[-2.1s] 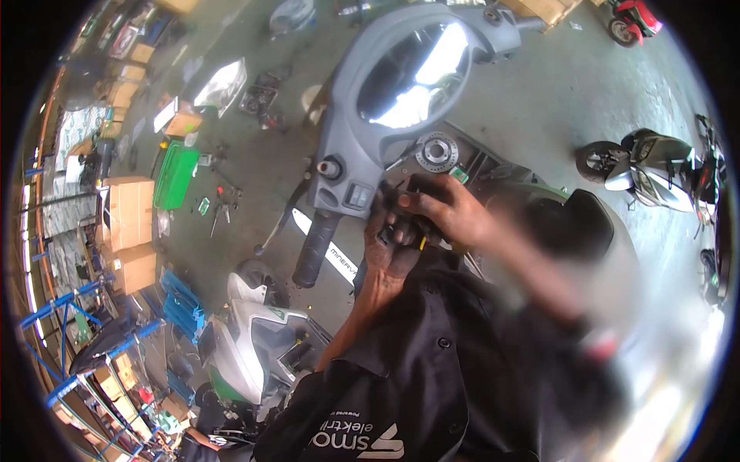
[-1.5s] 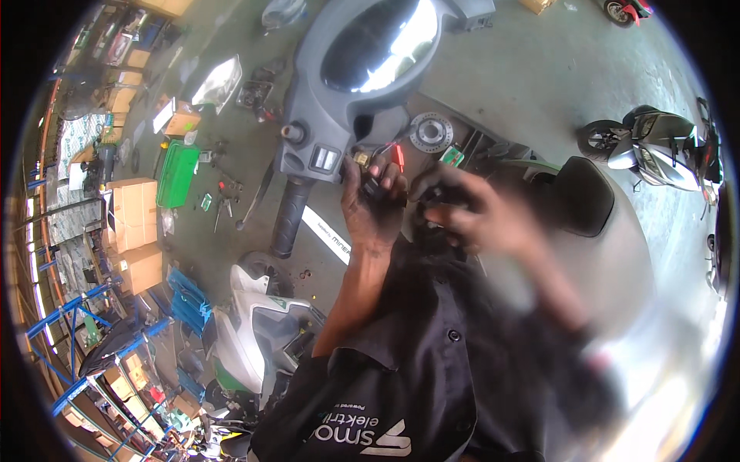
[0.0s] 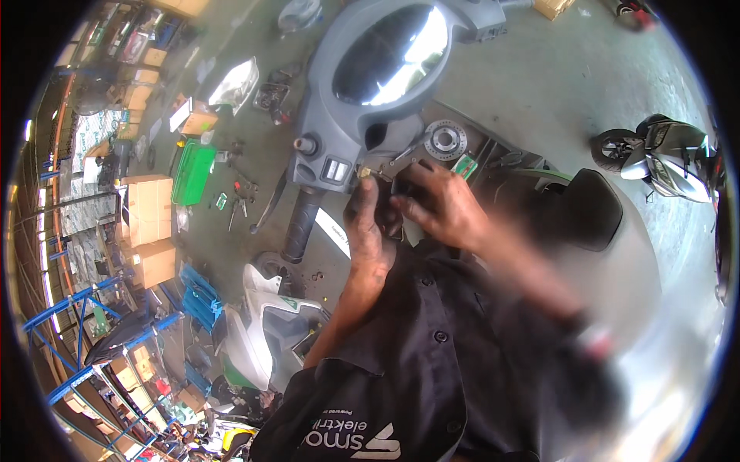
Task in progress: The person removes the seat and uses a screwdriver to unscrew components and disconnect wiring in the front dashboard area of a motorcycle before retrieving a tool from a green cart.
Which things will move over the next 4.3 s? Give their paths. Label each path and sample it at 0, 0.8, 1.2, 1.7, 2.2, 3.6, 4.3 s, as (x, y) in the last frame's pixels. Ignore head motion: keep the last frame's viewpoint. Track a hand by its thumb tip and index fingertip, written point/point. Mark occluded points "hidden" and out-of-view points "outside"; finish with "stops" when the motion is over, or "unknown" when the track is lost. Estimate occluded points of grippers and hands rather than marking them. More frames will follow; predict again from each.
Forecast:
yellow and black screwdriver: hidden (444, 224) (444, 220) (439, 224) (423, 228) (421, 224) (405, 201)
black ignition lock assembly: (387, 202) (388, 196) (382, 192) (382, 185) (375, 183) (377, 181) hidden
left hand: (360, 179)/(381, 184) (353, 175)/(368, 194) (352, 185)/(369, 184) (407, 213)/(356, 175) (388, 212)/(357, 173) (346, 225)/(301, 204) (349, 182)/(275, 148)
right hand: (398, 201)/(404, 179) (389, 177)/(391, 176) (387, 176)/(393, 168) (389, 175)/(394, 168) (377, 178)/(383, 174) (369, 182)/(374, 176) (347, 171)/(361, 142)

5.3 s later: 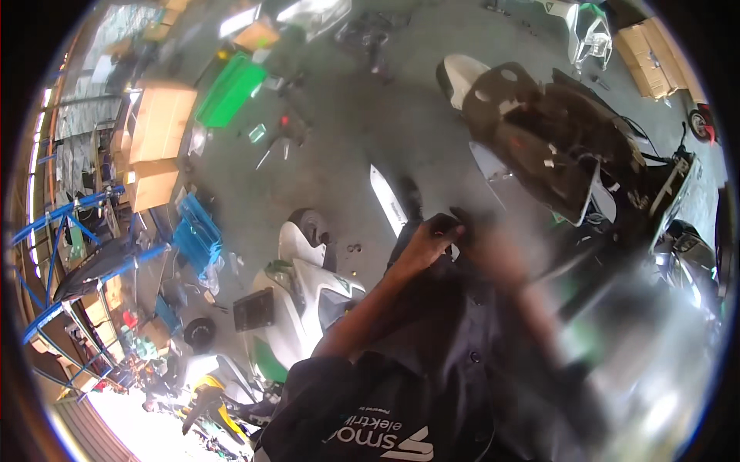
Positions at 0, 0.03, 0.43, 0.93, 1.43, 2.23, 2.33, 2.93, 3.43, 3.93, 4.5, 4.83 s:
short cable with red connector: hidden hidden hidden hidden hidden hidden hidden hidden (342, 182) (377, 185) (408, 169) (455, 172)
black ignition lock assembly: (445, 234) (444, 232) (487, 195) (481, 132) (431, 173) (482, 161) (483, 160) (483, 160) hidden hidden hidden hidden
left hand: (465, 229)/(462, 228) (461, 226)/(460, 226) (483, 178)/(481, 195) (480, 112)/(474, 131) (453, 181)/(433, 175) (462, 162)/(463, 152) (462, 163)/(464, 154) (419, 107)/(421, 100) (358, 33)/(367, 22) (388, 93)/(388, 88) (434, 167)/(454, 162) (495, 152)/(508, 155)
right hand: (463, 245)/(465, 216) (461, 244)/(463, 214) (489, 195)/(492, 178) (474, 132)/(486, 134) (424, 178)/(424, 175) (334, 176)/(332, 172) (333, 178)/(330, 173) (335, 184)/(332, 179) (337, 189)/(333, 185) (372, 189)/(374, 190) (382, 174)/(395, 183) (428, 196)/(448, 200)

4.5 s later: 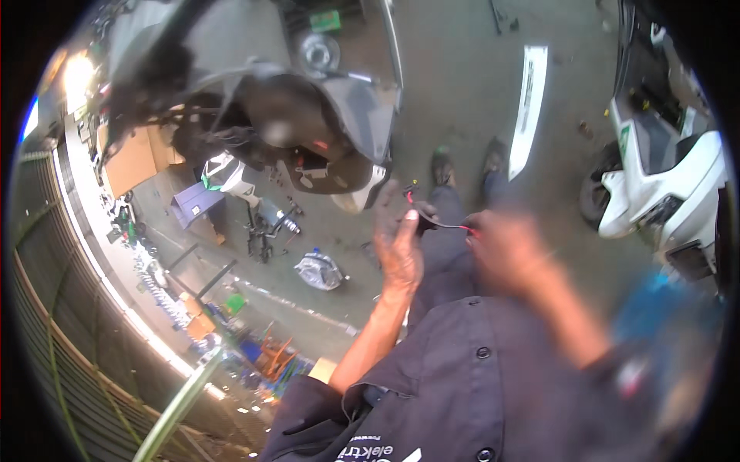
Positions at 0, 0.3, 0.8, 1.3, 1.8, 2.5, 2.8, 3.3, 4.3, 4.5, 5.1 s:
yellow and black screwdriver: hidden hidden (280, 221) (356, 199) (333, 176) (335, 174) (333, 174) (320, 163) (292, 205) (289, 202) (278, 190)
short cable with red connector: (445, 226) (384, 221) hidden hidden hidden hidden hidden hidden hidden hidden hidden
left hand: (417, 211)/(399, 185) (321, 218)/(316, 190) (282, 183)/(315, 188) (293, 147)/(305, 151) (301, 122)/(294, 129) (302, 120)/(295, 131) (304, 121)/(295, 133) (303, 115)/(292, 128) (295, 113)/(303, 116) (289, 109)/(295, 116) (271, 163)/(284, 149)
right hand: (473, 245)/(472, 223) (438, 216)/(420, 191) (285, 282)/(238, 270) (356, 228)/(372, 205) (335, 199)/(340, 168) (338, 202)/(342, 165) (336, 203)/(339, 166) (326, 198)/(330, 151) (287, 221)/(300, 181) (283, 217)/(296, 178) (266, 227)/(284, 184)

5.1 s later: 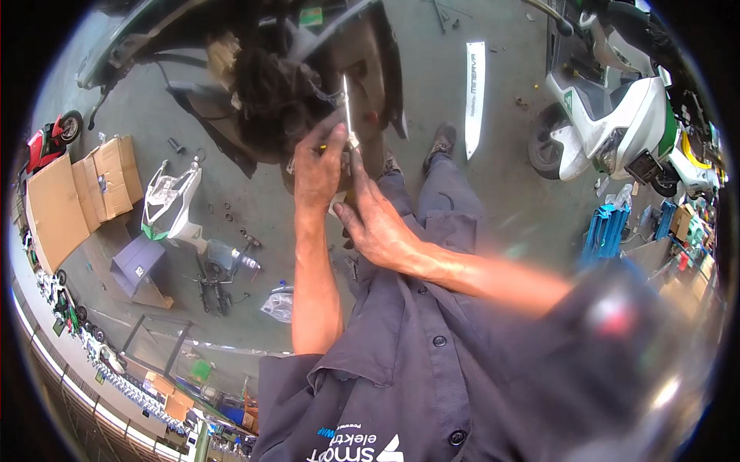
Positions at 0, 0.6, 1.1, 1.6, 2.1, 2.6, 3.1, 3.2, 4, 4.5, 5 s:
yellow and black screwdriver: (355, 156) (350, 157) (324, 197) (322, 186) (336, 176) (308, 232) (348, 284) (400, 294) (453, 271) (442, 278) (449, 270)
short cable with red connector: hidden hidden hidden hidden (309, 195) (288, 252) hidden hidden hidden hidden hidden
left hand: (339, 126)/(347, 114) (339, 127)/(345, 116) (302, 204)/(313, 195) (315, 210)/(314, 196) (331, 197)/(326, 186) (296, 261)/(299, 246) (350, 295)/(364, 297) (388, 291)/(400, 295) (452, 279)/(464, 279) (443, 287)/(453, 284) (450, 279)/(461, 277)
right hand: (338, 208)/(361, 149) (331, 204)/(356, 145) (315, 177)/(334, 151) (332, 114)/(335, 117) (339, 99)/(335, 103) (374, 63)/(402, 25) (395, 27)/(385, 23) (384, 16)/(374, 9) (366, 13)/(360, 7) (338, 24)/(330, 18) (337, 25)/(343, 29)

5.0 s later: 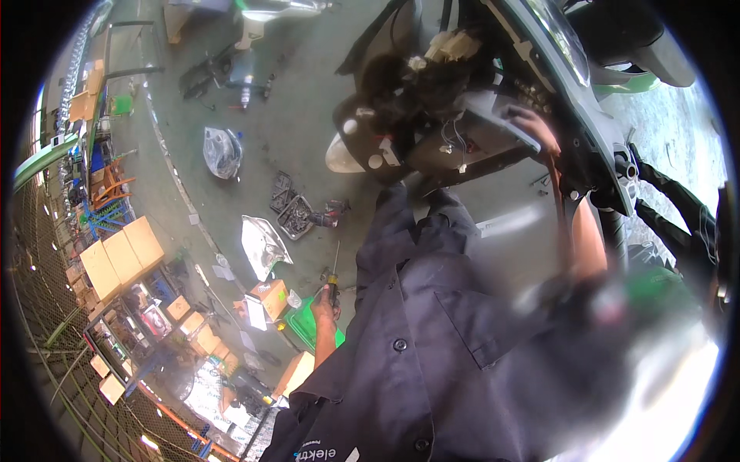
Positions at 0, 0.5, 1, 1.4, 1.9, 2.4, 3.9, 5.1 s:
yellow and black screwdriver: (333, 278) (333, 281) (334, 284) (331, 279) (326, 272) (323, 190) (561, 132) (530, 206)
short cable with red connector: hidden hidden hidden hidden hidden (291, 198) hidden (543, 180)
left hand: (326, 284)/(332, 291) (325, 287)/(332, 295) (328, 291)/(334, 298) (324, 282)/(329, 291) (318, 277)/(324, 284) (309, 226)/(311, 200) (512, 210)/(516, 207) (550, 164)/(530, 143)
right hand: (507, 106)/(505, 110) (502, 104)/(500, 110) (501, 102)/(498, 110) (526, 137)/(522, 147) (506, 220)/(506, 226) (332, 199)/(337, 201) (556, 133)/(538, 130) (539, 179)/(526, 178)

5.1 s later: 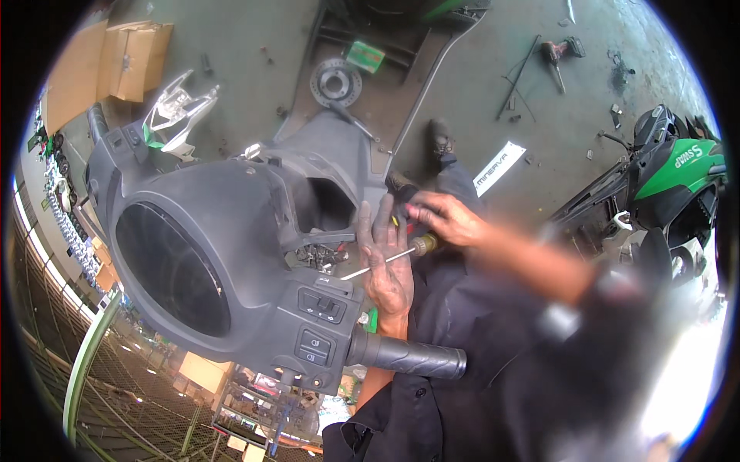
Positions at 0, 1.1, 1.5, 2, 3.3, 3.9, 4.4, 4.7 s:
yellow and black screwdriver: (416, 247) hidden hidden hidden hidden (328, 285) stops
short cable with red connector: (407, 224) (403, 222) (404, 198) (409, 191) hidden (329, 261) stops
left hand: (364, 251)/(365, 204) (396, 242)/(388, 230) (397, 260)/(390, 252) (353, 269)/(363, 263) (334, 213)/(340, 213) (323, 271)/(329, 267) stops
right hand: (412, 213)/(408, 210) (408, 208)/(401, 208) (410, 237)/(402, 191) (420, 198)/(410, 189) (350, 161)/(340, 149) (366, 179)/(343, 171) (358, 163)/(353, 141) (351, 184)/(341, 156)

